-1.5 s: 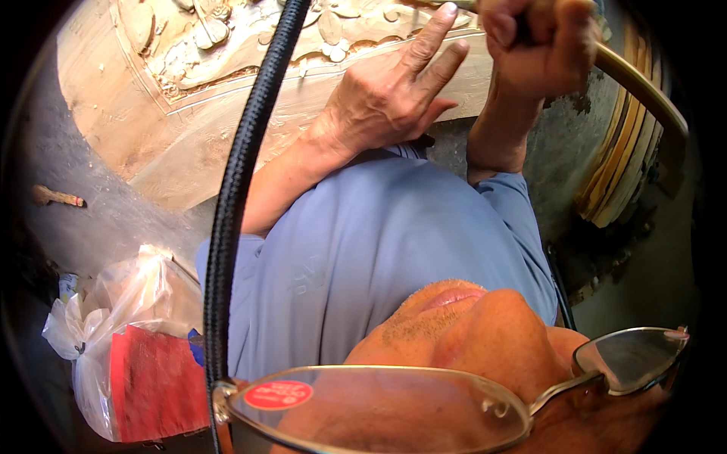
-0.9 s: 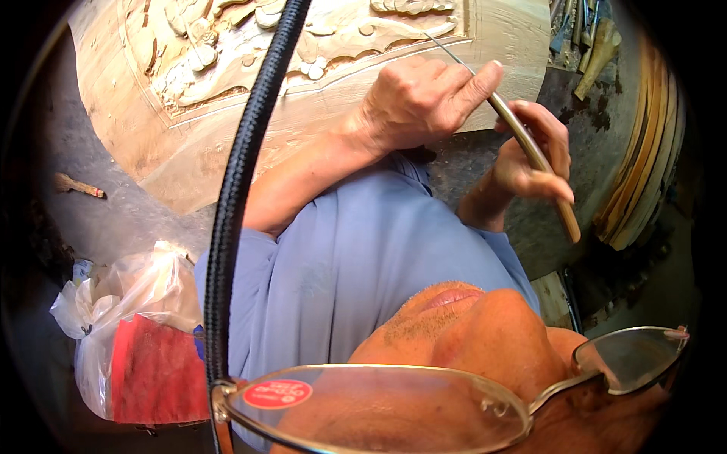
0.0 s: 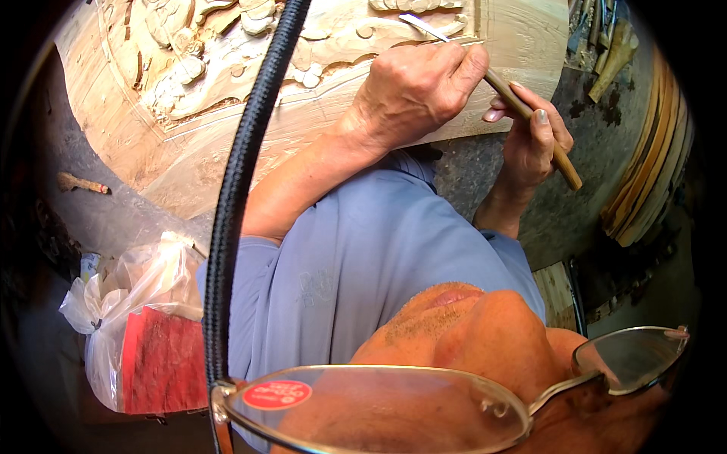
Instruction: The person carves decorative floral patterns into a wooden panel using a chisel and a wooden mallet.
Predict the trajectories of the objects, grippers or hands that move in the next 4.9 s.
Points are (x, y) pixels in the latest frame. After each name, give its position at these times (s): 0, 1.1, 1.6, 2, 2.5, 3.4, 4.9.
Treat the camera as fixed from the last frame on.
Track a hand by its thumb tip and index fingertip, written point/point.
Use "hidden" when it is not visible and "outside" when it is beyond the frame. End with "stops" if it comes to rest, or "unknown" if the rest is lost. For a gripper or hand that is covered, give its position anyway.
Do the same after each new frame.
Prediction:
wooden-handled flat chisel: (498, 86) (474, 87) (481, 106) (465, 105) (445, 109) (476, 106) (490, 106)
left hand: (457, 68)/(479, 56) (443, 63)/(450, 56) (452, 74)/(466, 70) (441, 68)/(455, 65) (442, 71)/(453, 63) (451, 67)/(469, 64) (458, 68)/(477, 52)
right hand: (539, 110)/(515, 81) (502, 106)/(485, 80) (485, 138)/(496, 106) (460, 125)/(479, 106) (442, 125)/(458, 105) (476, 125)/(489, 109) (489, 121)/(501, 106)

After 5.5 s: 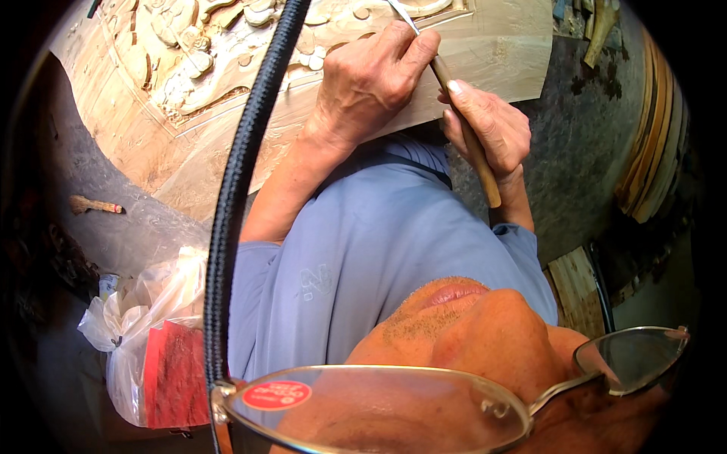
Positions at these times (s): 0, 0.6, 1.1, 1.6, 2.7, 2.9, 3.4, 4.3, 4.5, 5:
wooden-handled flat chisel: (449, 86) (461, 107) (441, 111) (469, 113) (484, 92) outside (584, 101) (526, 114) (554, 53) (549, 44)
left hand: (415, 56)/(431, 37) (421, 65)/(449, 50) (422, 66)/(443, 49) (433, 64)/(467, 49) (431, 53)/(454, 21) (432, 39)/outside (430, 73)/(464, 60) (455, 68)/(488, 38) (470, 41)/outside (472, 41)/outside
right hand: (454, 100)/(458, 82) (455, 127)/(473, 103) (436, 124)/(451, 103) (455, 147)/(483, 115) (489, 86)/(498, 69) outside (616, 122)/(599, 87) (599, 275)/(571, 166) (683, 247)/(618, 135) (695, 231)/(609, 102)

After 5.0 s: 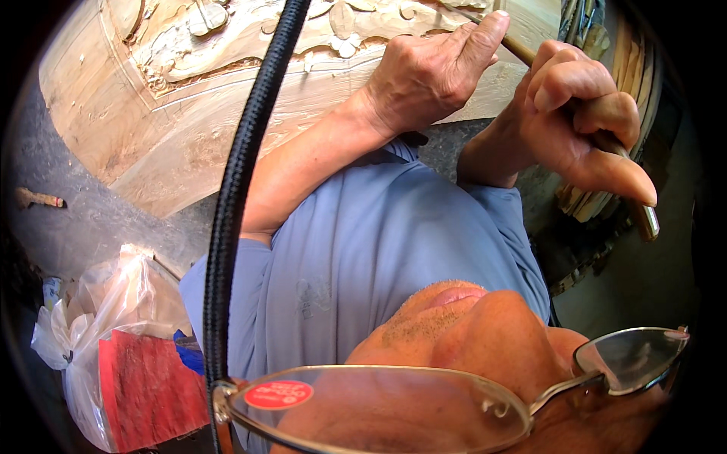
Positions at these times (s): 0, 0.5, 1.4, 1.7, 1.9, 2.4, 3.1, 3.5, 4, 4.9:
wooden-handled flat chisel: (551, 74) (546, 20) (496, 97) (492, 79) (493, 82) (489, 86) (491, 89) (493, 82) (495, 75) (539, 92)
left hand: (477, 52)/(499, 11) (465, 26)/outside (461, 83)/(490, 69) (459, 73)/(485, 59) (455, 73)/(483, 58) (452, 80)/(469, 64) (453, 80)/(466, 68) (459, 73)/(471, 60) (465, 68)/(476, 51) (498, 134)/(516, 127)

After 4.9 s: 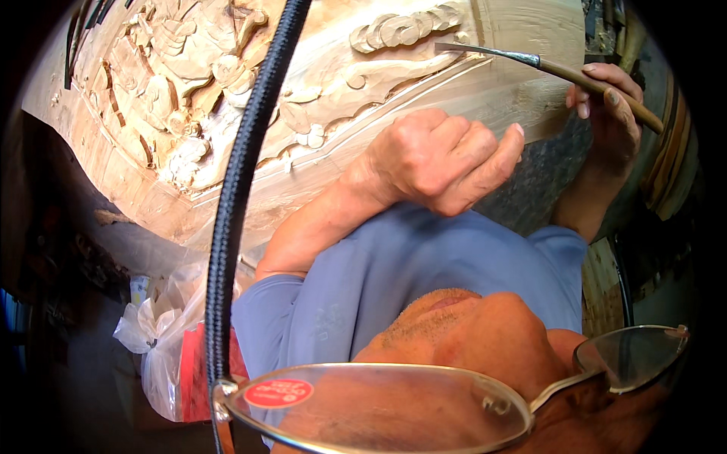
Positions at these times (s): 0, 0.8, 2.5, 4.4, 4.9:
wooden-handled flat chisel: (557, 69) (538, 75) hidden hidden hidden
left hand: (499, 144)/(513, 131) (453, 131)/(459, 126) (545, 39)/outside (554, 40)/outside (535, 22)/outside
right hand: (617, 96)/(584, 60) (584, 94)/(560, 75) unknown

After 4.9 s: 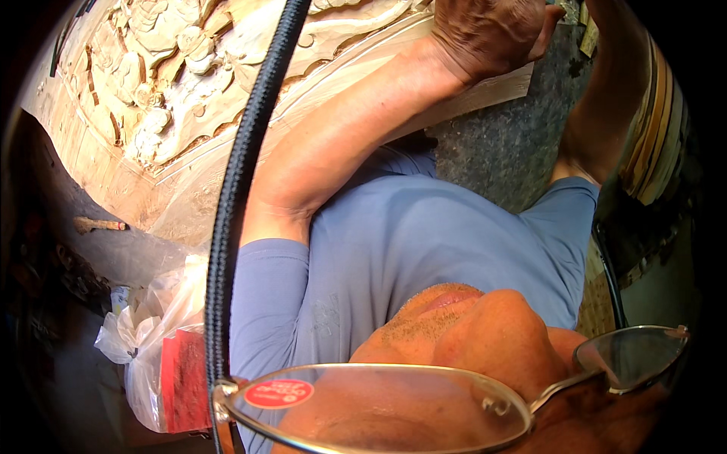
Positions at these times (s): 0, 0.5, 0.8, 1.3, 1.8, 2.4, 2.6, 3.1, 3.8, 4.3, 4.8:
wooden-handled narrow chisel: hidden hidden outside (602, 56) (571, 37) (552, 25) (559, 23) (560, 29) (524, 47) (577, 47) (560, 42)

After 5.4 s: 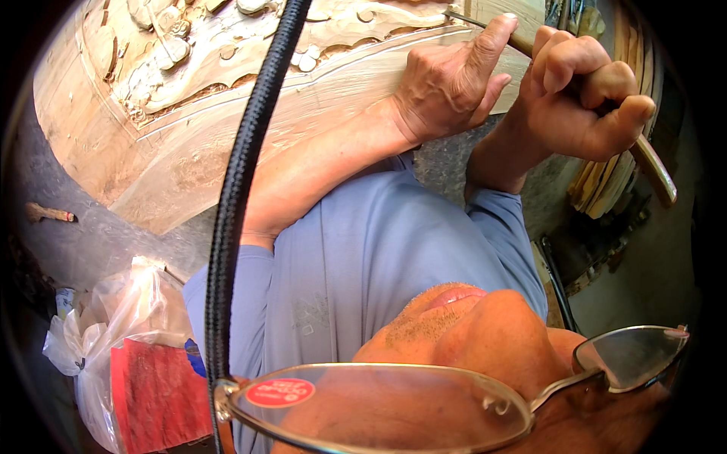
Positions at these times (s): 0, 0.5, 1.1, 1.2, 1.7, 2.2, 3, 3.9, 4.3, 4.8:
wooden-handled narrow chisel: (568, 75) (575, 64) (603, 75) (604, 72) (580, 126) (557, 127) (423, 132) (499, 49) outside hidden
left hand: (504, 79)/(506, 14) (504, 77)/(496, 4) (528, 91)/(527, 13) (525, 90)/(523, 11) (531, 99)/(569, 67) (519, 100)/(546, 85) (358, 124)/(387, 112) (331, 152)/(346, 146) (338, 120)/(363, 111) (330, 112)/(341, 107)
right hand: (655, 124)/(595, 104) (651, 69)/(594, 79) unknown

